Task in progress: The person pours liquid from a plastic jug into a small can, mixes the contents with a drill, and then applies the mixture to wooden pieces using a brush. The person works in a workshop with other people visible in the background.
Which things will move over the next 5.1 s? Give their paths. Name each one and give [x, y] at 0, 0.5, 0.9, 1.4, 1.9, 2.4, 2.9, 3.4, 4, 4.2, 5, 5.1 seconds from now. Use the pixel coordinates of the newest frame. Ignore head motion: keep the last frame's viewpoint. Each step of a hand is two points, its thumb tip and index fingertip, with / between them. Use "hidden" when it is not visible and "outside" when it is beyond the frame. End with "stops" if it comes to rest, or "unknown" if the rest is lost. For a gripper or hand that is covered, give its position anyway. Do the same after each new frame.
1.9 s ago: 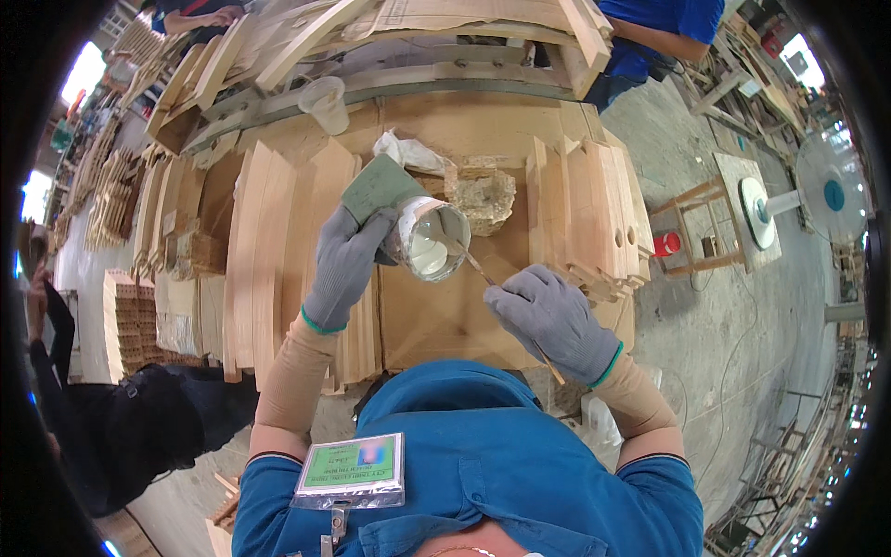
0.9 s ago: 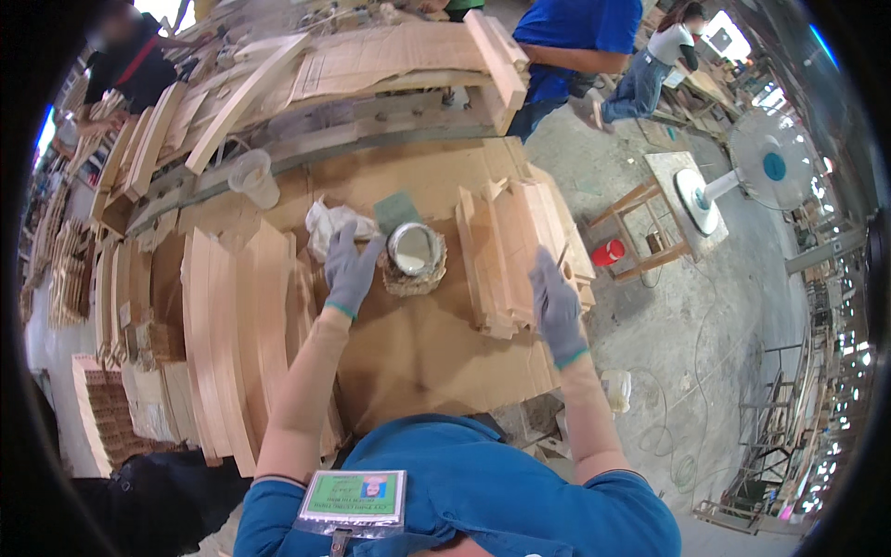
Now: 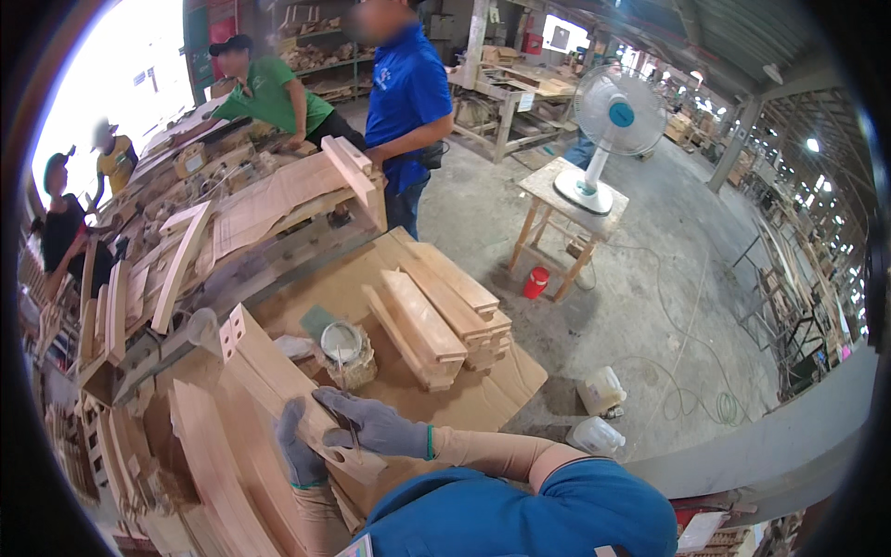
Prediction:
thin glue brush: [352, 433] [345, 402] [355, 391] [393, 319] [384, 332] [399, 349] [298, 320] [279, 333] [285, 324] [282, 317] [378, 326] [376, 330]
pair of short drilled wooden pieces: [292, 394] [315, 423] [328, 418] [298, 416] [277, 439] [290, 440] [311, 443] [313, 447] [318, 444] [321, 441] [298, 440] [300, 439]
left hand: [297, 407]/[304, 396] [347, 453]/[318, 404] [366, 457]/[335, 410] [325, 454]/[297, 417] [306, 477]/[290, 442] [314, 475]/[298, 443] [331, 471]/[318, 439] [338, 476]/[321, 443] [342, 482]/[321, 443] [345, 480]/[322, 440] [313, 465]/[298, 438] [314, 464]/[299, 437]
right hand: [330, 439]/[321, 389] [313, 414]/[307, 363] [316, 412]/[305, 366] [392, 306]/[380, 307] [375, 334]/[372, 333] [386, 343]/[384, 344] [284, 331]/[293, 330] [268, 359]/[278, 353] [273, 349]/[284, 345] [267, 345]/[285, 342] [371, 327]/[370, 326] [369, 331]/[368, 331]

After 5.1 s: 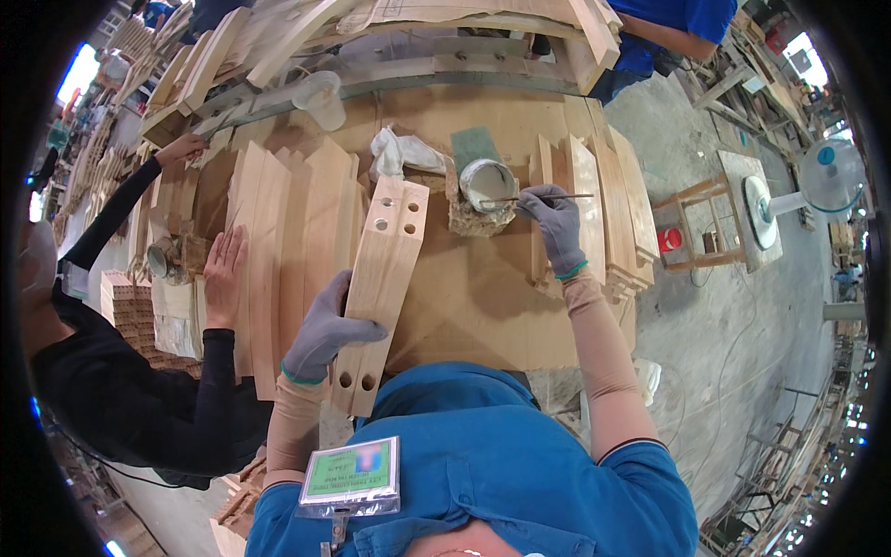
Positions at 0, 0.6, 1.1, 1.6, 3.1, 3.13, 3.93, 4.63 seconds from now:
thin glue brush: [537, 198] [543, 198] [506, 157] [528, 149] [519, 201] [513, 206] outside outside
pair of short drilled wooden pieces: [379, 290] [385, 293] [396, 304] [396, 301] [392, 205] [398, 197] outside outside
left hand: [380, 329]/[377, 279] [386, 333]/[383, 280] [398, 353]/[396, 294] [400, 355]/[395, 293] [398, 198]/[400, 166] [406, 187]/[409, 156] [359, 150]/[377, 137] [379, 162]/[390, 151]
right hand: [529, 193]/[527, 192] [554, 187]/[549, 189] [476, 168]/[480, 175] [494, 156]/[503, 166] [489, 211]/[486, 156] [477, 221]/[476, 161] outside [538, 4]/outside

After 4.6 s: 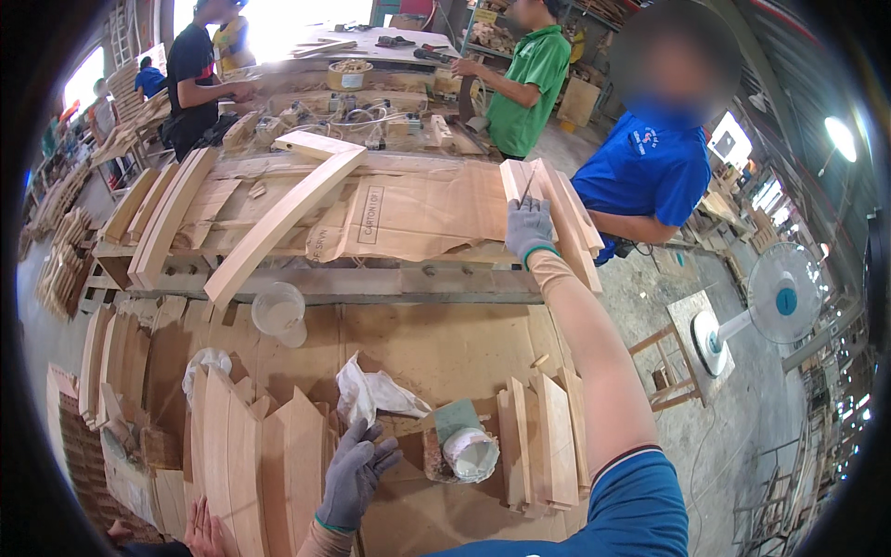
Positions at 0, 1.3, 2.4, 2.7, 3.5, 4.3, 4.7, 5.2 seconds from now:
thin glue brush: [526, 192] hidden outside outside [432, 552] outside outside [568, 488]
pair of short drilled wooden pieces: [525, 202] [497, 207] stops
pair of long drilled wooden pieces: [298, 466] [298, 466] [279, 501] [323, 512] [345, 500] [432, 541] [445, 535] [342, 550]
left hand: [362, 445]/[366, 420] [366, 494]/[361, 467] [287, 520]/[269, 471] [257, 551]/[318, 509] [316, 529]/[338, 507] outside/[438, 549] outside/[444, 546] outside
right hand: [513, 220]/[517, 199] [472, 334]/[474, 321] outside outside outside/[400, 534] outside outside [572, 483]/[556, 472]

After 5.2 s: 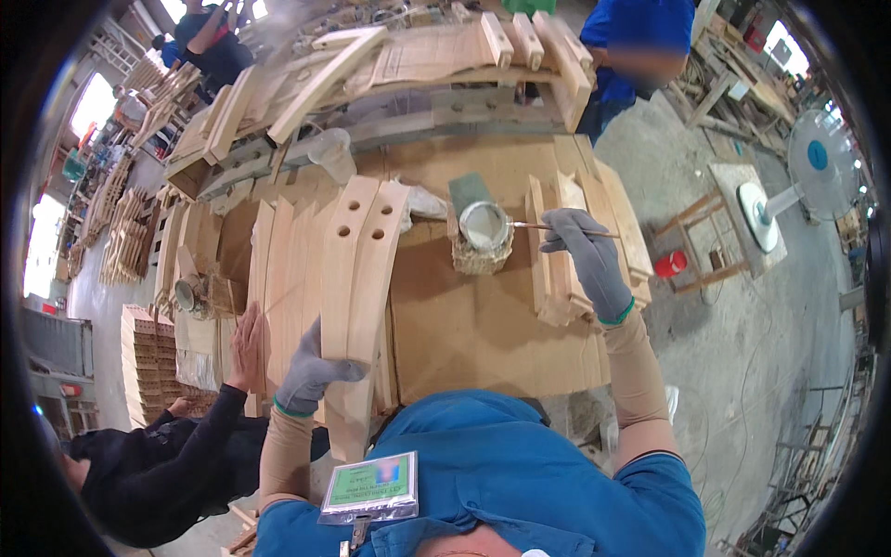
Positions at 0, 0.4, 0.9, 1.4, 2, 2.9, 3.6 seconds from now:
thin glue brush: [561, 230] [528, 227] [532, 236] [543, 229] [513, 256] [477, 278] [453, 160]
pair of long drilled wooden pieces: [356, 306] [378, 326] [380, 314] [404, 315] [407, 332] [400, 330] [404, 323]
left hand: [358, 375]/[357, 316] [377, 384]/[377, 331] [377, 368]/[379, 322] [394, 377]/[393, 318] [396, 399]/[397, 326] stops
right hand: [562, 219]/[548, 213] [521, 225]/[523, 228] [540, 233]/[537, 231] [550, 221]/[548, 224] [519, 250]/[520, 257] [497, 285]/[508, 281] [417, 169]/[443, 184]

